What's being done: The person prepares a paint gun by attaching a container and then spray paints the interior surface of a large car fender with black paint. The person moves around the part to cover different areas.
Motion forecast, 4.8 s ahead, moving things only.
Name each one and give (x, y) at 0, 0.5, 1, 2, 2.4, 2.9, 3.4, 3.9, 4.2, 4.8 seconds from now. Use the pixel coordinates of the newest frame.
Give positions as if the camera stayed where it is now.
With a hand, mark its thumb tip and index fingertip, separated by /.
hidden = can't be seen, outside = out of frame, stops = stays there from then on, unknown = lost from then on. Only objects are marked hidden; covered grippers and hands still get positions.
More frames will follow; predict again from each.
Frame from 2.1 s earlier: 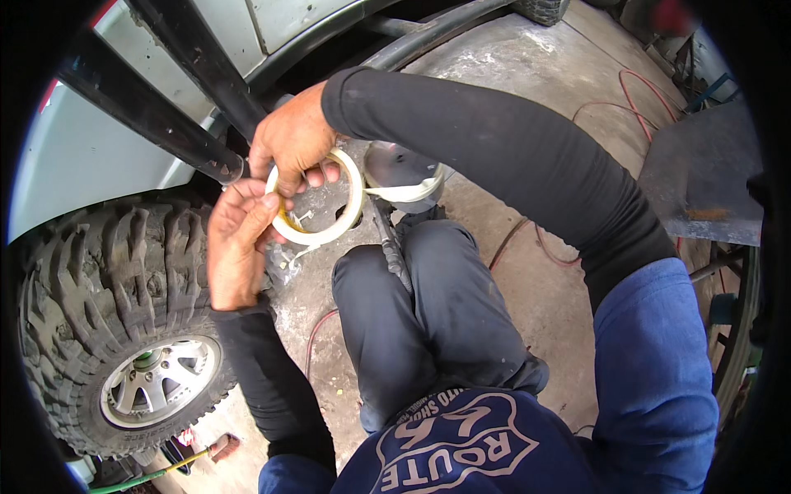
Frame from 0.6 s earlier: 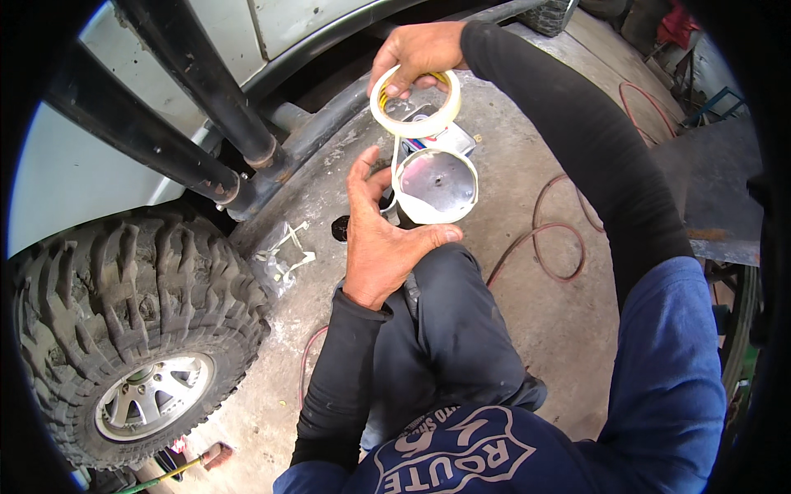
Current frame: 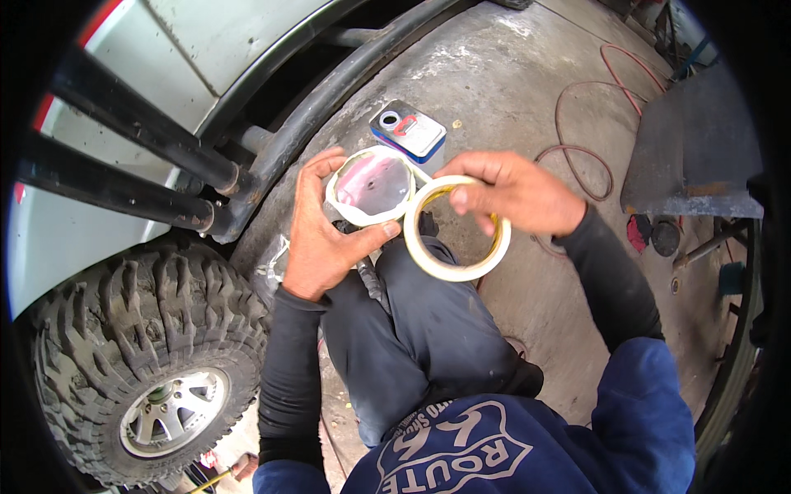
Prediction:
masking tape roll: (457, 228) (425, 280) (465, 127) (417, 131) stops
paint spray gun with taped cup: (370, 207) (369, 219) (382, 224) (333, 238) (297, 242) (237, 316) (234, 368) (226, 374) (210, 349) outside
left hand: (392, 230)/(338, 152) (369, 255)/(406, 182) (391, 253)/(396, 174) (351, 198)/(305, 152) (117, 296)/(125, 215) (162, 400)/(104, 300) (154, 402)/(136, 372) (132, 428)/(131, 374) (138, 416)/(121, 411) unknown
right hand: (453, 196)/(436, 195) (411, 250)/(418, 251) (479, 122)/(475, 128) (350, 320)/(347, 242) (322, 319)/(316, 300) (304, 368)/(280, 341) (284, 392)/(258, 372) (278, 375)/(242, 377) (252, 388)/(233, 380) outside

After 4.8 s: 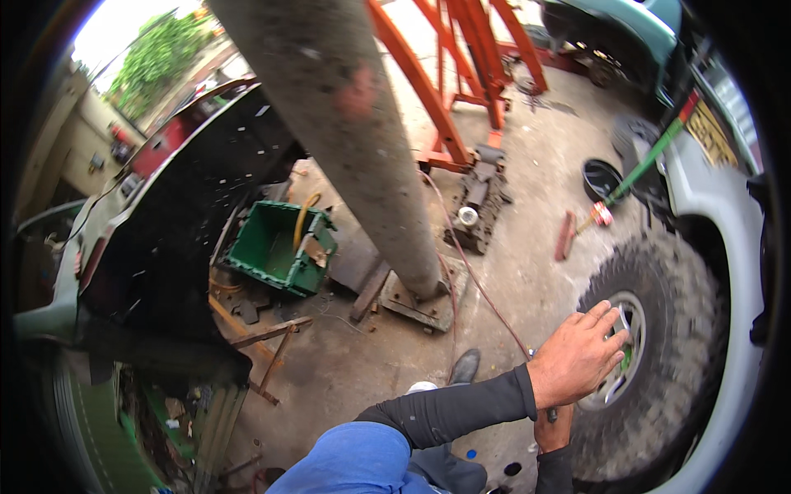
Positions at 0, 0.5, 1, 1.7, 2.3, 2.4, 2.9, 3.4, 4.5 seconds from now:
paint spray gun with taped cup: (552, 412) (537, 340) (474, 303) (263, 152) (267, 167) (268, 164) (227, 149) (165, 188) (128, 231)
left hand: (616, 357)/(620, 327) (547, 238)/(528, 193) (411, 229)/(381, 193) (417, 469)/(430, 472) (437, 461)/(451, 461) (445, 451)/(457, 452) (437, 472)/(447, 472) (373, 432)/(382, 435) (322, 448)/(332, 451)
right hand: (537, 399)/(542, 390) (508, 336)/(511, 324) (479, 343)/(471, 318) (282, 202)/(302, 209) (279, 187)/(307, 204) (287, 190)/(312, 205) (232, 171)/(263, 199) (153, 215)/(192, 225) (130, 245)/(152, 245)

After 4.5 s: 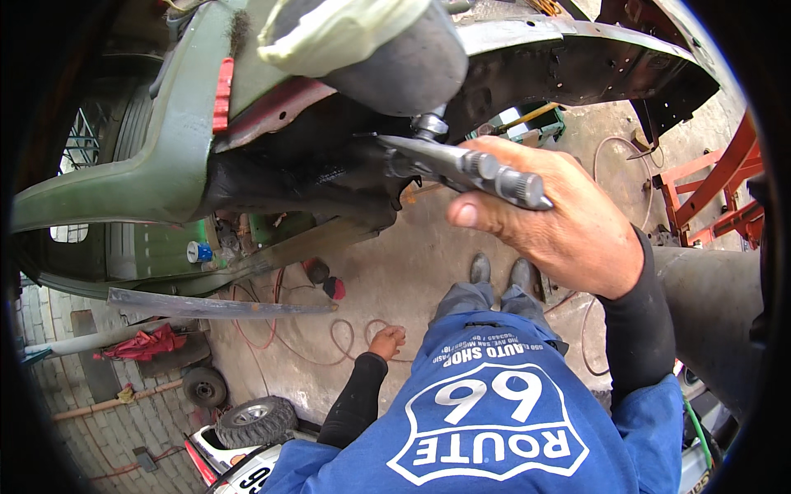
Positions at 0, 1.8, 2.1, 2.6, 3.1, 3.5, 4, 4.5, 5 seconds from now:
paint spray gun with taped cup: (420, 121) (413, 147) (363, 147) (371, 168) (328, 154) (402, 185) (612, 225) (564, 184) (694, 226)
left hand: (402, 329)/(404, 332) (404, 341)/(403, 338) (403, 334)/(401, 331) (406, 335)/(404, 332) (411, 330)/(409, 327) (393, 320)/(393, 317) (388, 309)/(389, 307) (389, 302)/(390, 299) (384, 306)/(384, 304)
right hand: (443, 222)/(460, 184) (452, 256)/(449, 193) (412, 266)/(404, 199) (413, 274)/(413, 220) (387, 296)/(371, 212) (413, 321)/(435, 229) (535, 308)/(563, 261) (527, 313)/(545, 264) (638, 267)/(641, 239)

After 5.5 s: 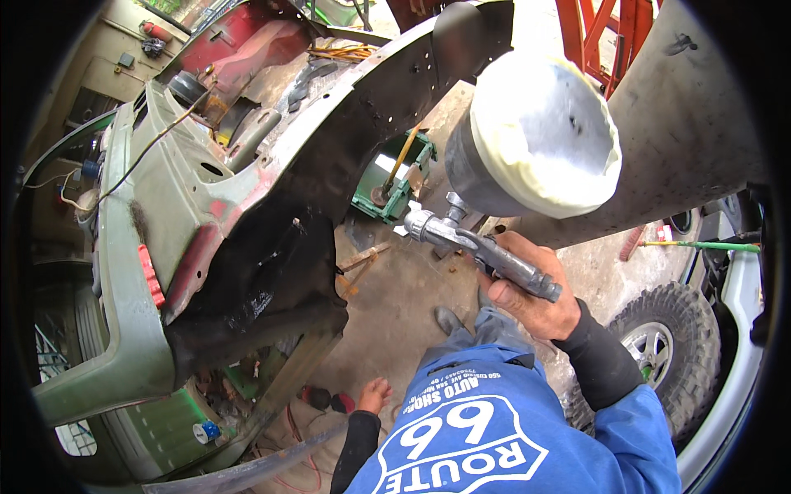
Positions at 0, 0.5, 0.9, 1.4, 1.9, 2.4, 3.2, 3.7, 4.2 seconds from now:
paint spray gun with taped cup: (494, 204) (538, 120) (507, 182) (543, 96) (477, 203) (527, 108) (512, 120) (553, 63) (532, 96)
right hand: (484, 290)/(480, 253) (502, 158)/(513, 168) (499, 232)/(493, 233) (517, 130)/(516, 152) (479, 253)/(485, 254) (502, 136)/(506, 150) (487, 170)/(493, 180) (517, 84)/(523, 89) (502, 102)/(513, 108)

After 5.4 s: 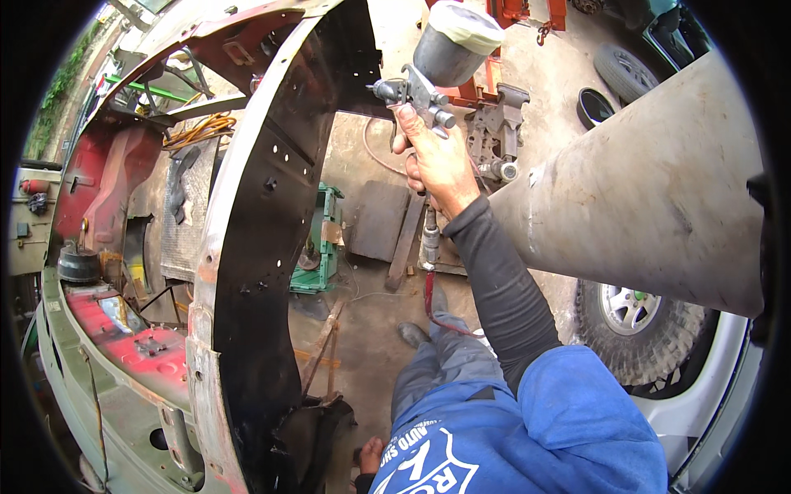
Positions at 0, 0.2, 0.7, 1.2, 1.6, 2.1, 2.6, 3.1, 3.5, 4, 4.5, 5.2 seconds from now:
paint spray gun with taped cup: (430, 77) (428, 85) (432, 113) (431, 68) (435, 94) (425, 85) (431, 194) (428, 344) (422, 294) (418, 212) (372, 227) (334, 295)
left hand: (378, 442)/(378, 438) (377, 440)/(377, 436) (373, 440)/(376, 437) (377, 437)/(381, 438) (393, 412)/(390, 408) (394, 339)/(380, 334) (373, 305)/(355, 302) (367, 293)/(351, 291) (366, 296)/(347, 294) (367, 306)/(348, 303) stops
right hand: (404, 111)/(398, 126) (408, 118)/(399, 131) (407, 159)/(399, 152) (388, 104)/(396, 102) (390, 156)/(394, 134) (380, 128)/(392, 114) (394, 234)/(383, 198) (416, 369)/(380, 321) (429, 326)/(400, 285) (404, 241)/(391, 225) (369, 259)/(361, 247) (355, 326)/(346, 312)

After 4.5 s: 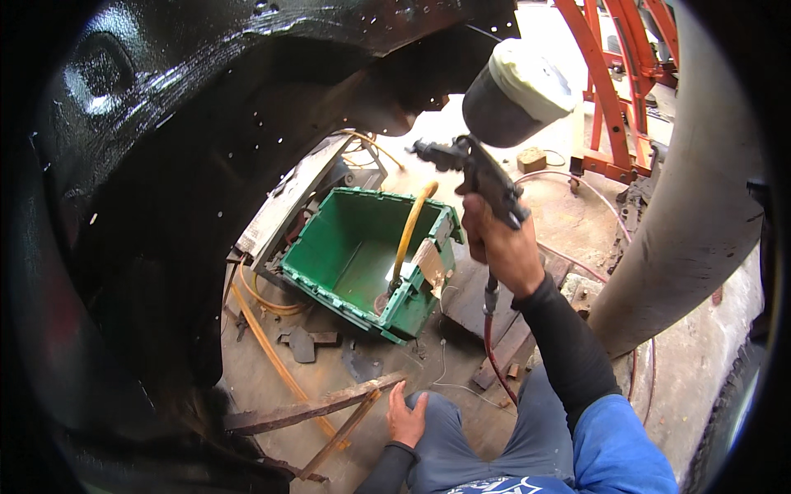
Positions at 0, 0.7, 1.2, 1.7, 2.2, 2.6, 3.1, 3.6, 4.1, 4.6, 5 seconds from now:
paint spray gun with taped cup: (488, 142) (373, 252) (434, 210) (483, 150) (484, 139) (496, 127) (453, 129) (541, 180) (491, 189) (518, 150) (511, 157)
left hand: (424, 395)/(401, 381) (424, 390)/(403, 377) (421, 394)/(400, 380) (416, 395)/(396, 383) (417, 394)/(397, 381) (417, 395)/(399, 382) (415, 395)/(399, 382) (412, 406)/(397, 390) (403, 409)/(389, 395) stops
right hand: (467, 201)/(462, 202) (380, 342)/(380, 312) (419, 274)/(420, 265) (461, 182)/(460, 192) (457, 177)/(458, 181) (467, 157)/(478, 156) (438, 172)/(454, 170) (509, 207)/(523, 197) (480, 214)/(490, 198) (496, 182)/(504, 186) (494, 184)/(496, 188)

